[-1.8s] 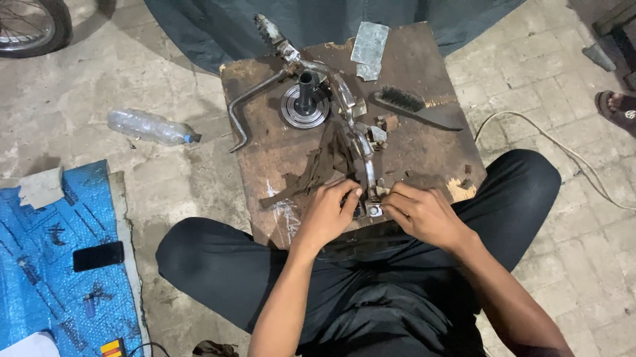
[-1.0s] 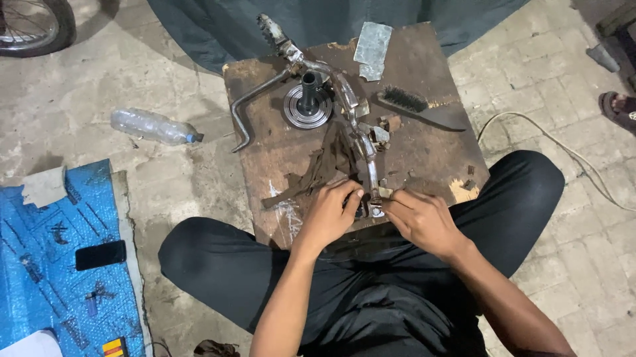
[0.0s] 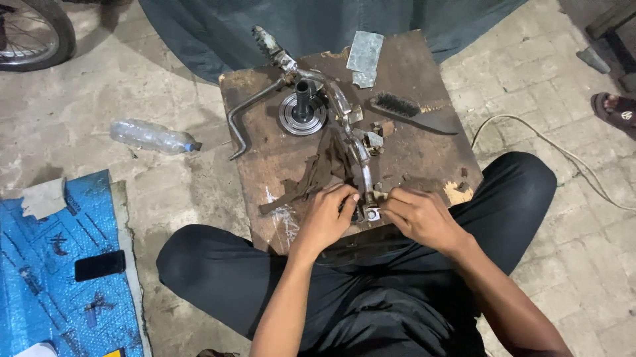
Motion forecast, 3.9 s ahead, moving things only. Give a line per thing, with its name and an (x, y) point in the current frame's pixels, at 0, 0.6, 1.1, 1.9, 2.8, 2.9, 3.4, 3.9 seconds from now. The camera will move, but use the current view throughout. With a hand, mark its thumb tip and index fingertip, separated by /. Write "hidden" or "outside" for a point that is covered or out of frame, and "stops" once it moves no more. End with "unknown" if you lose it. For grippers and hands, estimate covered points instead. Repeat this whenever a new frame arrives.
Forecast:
left hand: (352, 194)/(359, 198) (352, 194)/(359, 198) (354, 199)/(360, 199) (354, 203)/(358, 203) (369, 216)/(362, 204) stops
right hand: (384, 204)/(396, 215) (388, 208)/(394, 215) (387, 206)/(393, 212) (383, 214)/(382, 212) (385, 209)/(374, 202) stops

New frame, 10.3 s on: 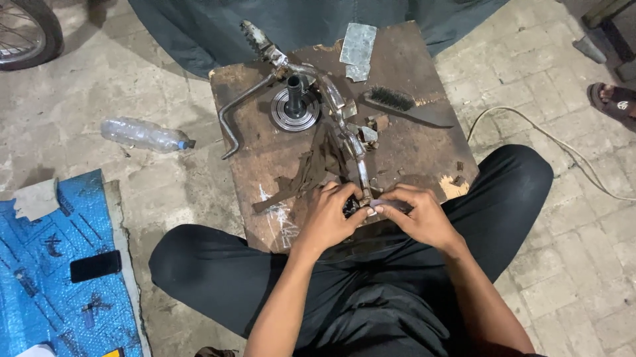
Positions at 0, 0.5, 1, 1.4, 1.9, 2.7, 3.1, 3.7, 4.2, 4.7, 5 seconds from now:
metal motorcycle footrest bar: (342, 125) (341, 124) (341, 124) (341, 123) (342, 125) (342, 124) (342, 126) (342, 124) (344, 122) (351, 115) (355, 121)
small folded sandpaper strip: (385, 203) (382, 201) (384, 204) (384, 202) (385, 203) (385, 201) (384, 200) (385, 202) (386, 203) (401, 198) (406, 198)
left hand: (365, 210)/(359, 198) (366, 209)/(360, 199) (364, 208)/(359, 200) (365, 207)/(359, 198) (365, 209)/(358, 199) (365, 208)/(359, 200) (365, 208)/(359, 200) (366, 209)/(359, 200) (365, 217)/(361, 201) (378, 205)/(375, 187) (385, 211)/(376, 192)
right hand: (380, 204)/(378, 202) (378, 205)/(378, 202) (382, 204)/(378, 205) (381, 205)/(378, 207) (383, 206)/(378, 209) (383, 205)/(378, 208) (383, 201)/(377, 205) (384, 203)/(379, 207) (389, 204)/(382, 205) (408, 206)/(402, 203) (409, 206)/(403, 203)

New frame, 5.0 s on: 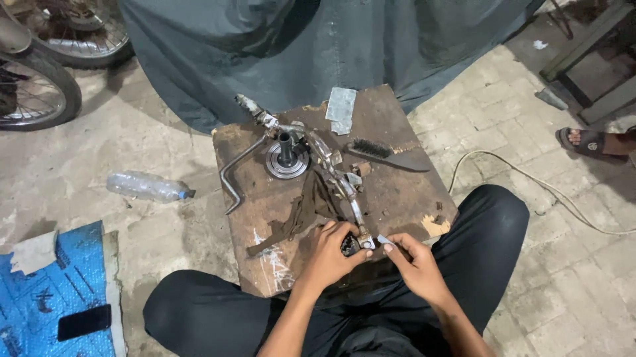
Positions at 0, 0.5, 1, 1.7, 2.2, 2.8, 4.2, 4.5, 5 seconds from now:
small folded sandpaper strip: (385, 241) (376, 242) (376, 237) (375, 237) (376, 239) (374, 235) (345, 246) (342, 250) (340, 249)
left hand: (366, 255)/(356, 236) (366, 257)/(357, 237) (365, 255)/(358, 234) (363, 255)/(355, 236) (366, 255)/(355, 236) (363, 254)/(353, 235) (336, 263)/(320, 249) (335, 266)/(321, 246) (327, 251)/(313, 252)
right hand: (387, 249)/(383, 246) (381, 250)/(377, 246) (377, 248)/(377, 240) (376, 245)/(375, 244) (377, 246)/(375, 250) (379, 238)/(377, 243) (353, 251)/(351, 249) (352, 253)/(347, 251) (356, 257)/(348, 252)

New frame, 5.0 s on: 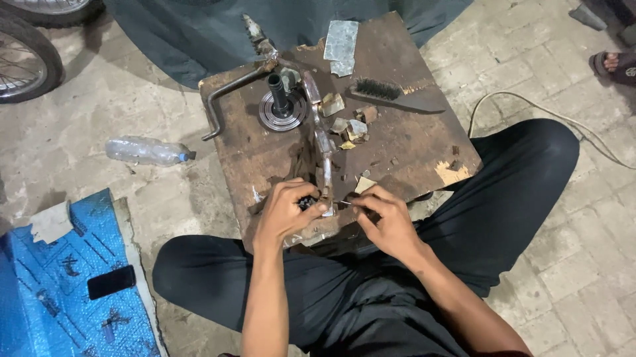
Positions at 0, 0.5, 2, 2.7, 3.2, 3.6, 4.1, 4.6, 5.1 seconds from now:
left hand: (325, 204)/(313, 206) (321, 194)/(312, 204) (302, 175)/(303, 195) (300, 175)/(305, 192) (299, 175)/(305, 191) (301, 176)/(305, 191) (298, 174)/(305, 191) (301, 174)/(308, 188) (301, 172)/(309, 188)
right hand: (359, 210)/(350, 205) (349, 209)/(341, 209) (346, 211)/(341, 215) (343, 214)/(338, 213) (349, 210)/(339, 204) stops

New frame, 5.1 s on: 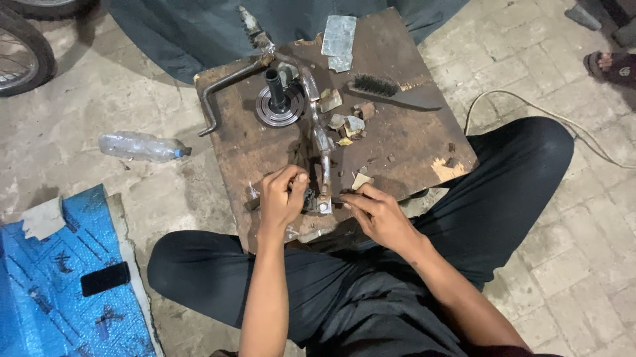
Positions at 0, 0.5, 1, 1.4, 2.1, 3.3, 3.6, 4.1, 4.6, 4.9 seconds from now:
left hand: (301, 167)/(309, 183) (302, 167)/(309, 182) (302, 168)/(309, 183) (303, 169)/(309, 182) (303, 168)/(308, 183) (307, 164)/(302, 194) stops

